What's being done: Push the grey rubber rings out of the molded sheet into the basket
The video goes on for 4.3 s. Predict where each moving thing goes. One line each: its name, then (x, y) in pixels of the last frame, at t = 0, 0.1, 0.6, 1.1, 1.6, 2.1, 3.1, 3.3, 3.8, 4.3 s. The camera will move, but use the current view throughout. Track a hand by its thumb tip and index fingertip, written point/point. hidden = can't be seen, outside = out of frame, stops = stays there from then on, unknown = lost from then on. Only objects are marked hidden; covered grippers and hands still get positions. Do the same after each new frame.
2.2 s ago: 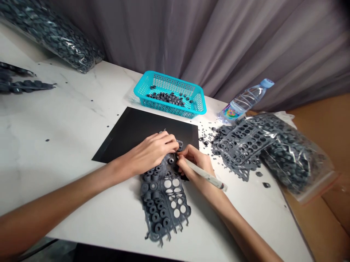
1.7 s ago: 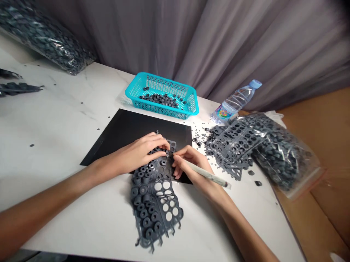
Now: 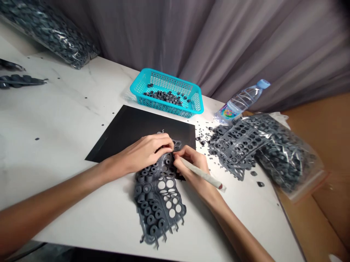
white pen-style craft knife: (200, 173) (204, 170) (203, 163) (203, 164) (206, 167) (210, 164) (207, 165) (207, 166) (208, 166) (208, 162)
small grey rubber ring: hidden hidden hidden (170, 152) (166, 141) (170, 142) (176, 98) hidden hidden hidden
left hand: (170, 147)/(172, 152) (171, 150)/(173, 154) (172, 153)/(174, 153) (172, 154)/(173, 154) (173, 132)/(171, 133) (171, 137)/(177, 139) (180, 100)/(178, 100) (180, 96)/(180, 99) (172, 145)/(176, 144) (171, 147)/(173, 149)
right hand: (175, 157)/(177, 161) (178, 154)/(178, 157) (177, 154)/(179, 155) (177, 155)/(178, 156) (181, 153)/(181, 155) (188, 146)/(187, 150) (186, 147)/(185, 150) (186, 146)/(185, 150) (186, 147)/(185, 151) (182, 149)/(184, 151)

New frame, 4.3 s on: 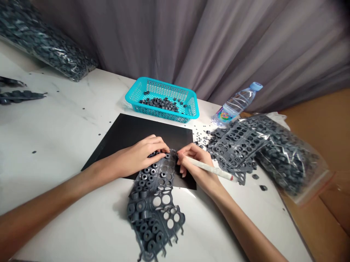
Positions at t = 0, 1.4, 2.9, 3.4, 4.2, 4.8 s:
white pen-style craft knife: (206, 167) (201, 173) (201, 168) (200, 169) (208, 171) (203, 169)
small grey rubber ring: hidden hidden hidden (169, 156) (163, 141) (166, 147)
left hand: (167, 154)/(170, 156) (167, 155)/(169, 160) (167, 156)/(171, 157) (167, 156)/(170, 158) (162, 137)/(164, 139) (165, 144)/(171, 144)
right hand: (178, 155)/(181, 157) (174, 160)/(177, 164) (174, 158)/(176, 161) (173, 157)/(175, 161) (182, 152)/(182, 157) (182, 155)/(177, 159)

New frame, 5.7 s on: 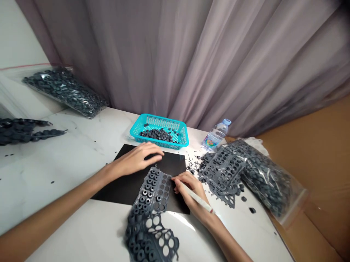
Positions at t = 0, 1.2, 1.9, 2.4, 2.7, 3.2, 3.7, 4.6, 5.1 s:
grey molded rubber sheet: (150, 218) (160, 181) (160, 178) (158, 167) (156, 168) (156, 168) (157, 168) stops
white pen-style craft knife: (195, 196) (191, 198) (191, 195) (193, 201) (192, 201) (189, 204) (190, 205) (187, 213) (197, 205)
left hand: (161, 158)/(165, 155) (161, 147)/(163, 149) (159, 162)/(157, 150) (157, 151)/(156, 142) (158, 186)/(161, 182) (157, 193)/(158, 195) (156, 193)/(158, 195) (160, 181)/(158, 183) (159, 187)/(158, 187)
right hand: (177, 180)/(174, 186) (174, 180)/(175, 184) (176, 176)/(175, 179) (172, 183)/(173, 188) (168, 190)/(168, 194) (166, 196)/(166, 198) (166, 196)/(166, 197) (165, 199)/(167, 204) (171, 190)/(172, 193)

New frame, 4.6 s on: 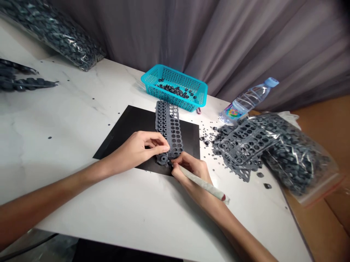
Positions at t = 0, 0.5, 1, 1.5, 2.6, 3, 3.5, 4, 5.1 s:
white pen-style craft knife: (200, 183) (214, 176) (206, 188) (200, 183) (199, 183) (200, 182) (200, 184) (199, 186) (204, 180)
left hand: (171, 147)/(168, 150) (170, 154)/(168, 154) (162, 163)/(162, 160) (161, 161)/(162, 163) (161, 161)/(163, 164) (161, 161)/(162, 165) (161, 162)/(163, 164) (161, 164)/(164, 164) (159, 159)/(159, 159)
right hand: (176, 167)/(177, 172) (183, 159)/(184, 162) (175, 167)/(175, 170) (171, 167)/(171, 168) (168, 168)/(168, 176) (171, 166)/(172, 170) (171, 167)/(172, 173) (170, 168)/(172, 173) (176, 160)/(176, 164)

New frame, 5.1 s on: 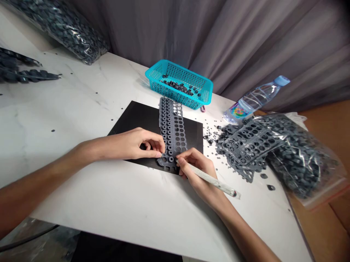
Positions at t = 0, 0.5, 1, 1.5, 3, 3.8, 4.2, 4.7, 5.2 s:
white pen-style craft knife: (208, 179) (209, 174) (208, 171) (207, 174) (210, 172) (207, 183) (233, 160) (218, 177) (205, 170)
small grey rubber ring: hidden hidden (173, 156) (173, 157) (171, 147) (176, 154) hidden hidden hidden
left hand: (163, 156)/(163, 157) (172, 155)/(175, 155) (169, 156)/(174, 157) (169, 156)/(168, 163) (173, 142)/(178, 145) (178, 148)/(183, 151) (167, 154)/(170, 154) (164, 158)/(171, 161) (164, 157)/(168, 162)
right hand: (179, 157)/(180, 162) (181, 156)/(181, 159) (179, 157)/(180, 160) (178, 156)/(180, 161) (182, 154)/(183, 158) (181, 158)/(177, 156) (219, 140)/(216, 144) (193, 151)/(190, 147) (175, 160)/(177, 160)

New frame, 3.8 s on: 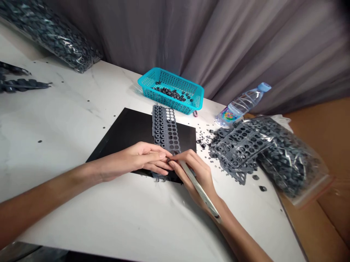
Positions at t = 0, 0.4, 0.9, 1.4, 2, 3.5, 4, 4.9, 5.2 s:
white pen-style craft knife: (199, 189) (224, 164) (210, 181) (197, 175) (197, 174) (197, 174) (196, 174) (194, 182) (206, 173)
small grey rubber ring: hidden hidden hidden hidden hidden (162, 165) (161, 165) (144, 114) (161, 145)
left hand: (169, 155)/(175, 157) (160, 161)/(163, 161) (157, 165)/(164, 167) (157, 164)/(161, 169) (157, 162)/(160, 168) (156, 163)/(160, 167) (156, 162)/(159, 167) (146, 118)/(146, 121) (161, 142)/(164, 144)
right hand: (173, 164)/(169, 162) (210, 145)/(208, 149) (185, 157)/(183, 153) (168, 166)/(170, 167) (169, 168)/(171, 167) (169, 166)/(168, 170) (166, 166)/(168, 168) (166, 169)/(169, 174) (179, 155)/(180, 158)

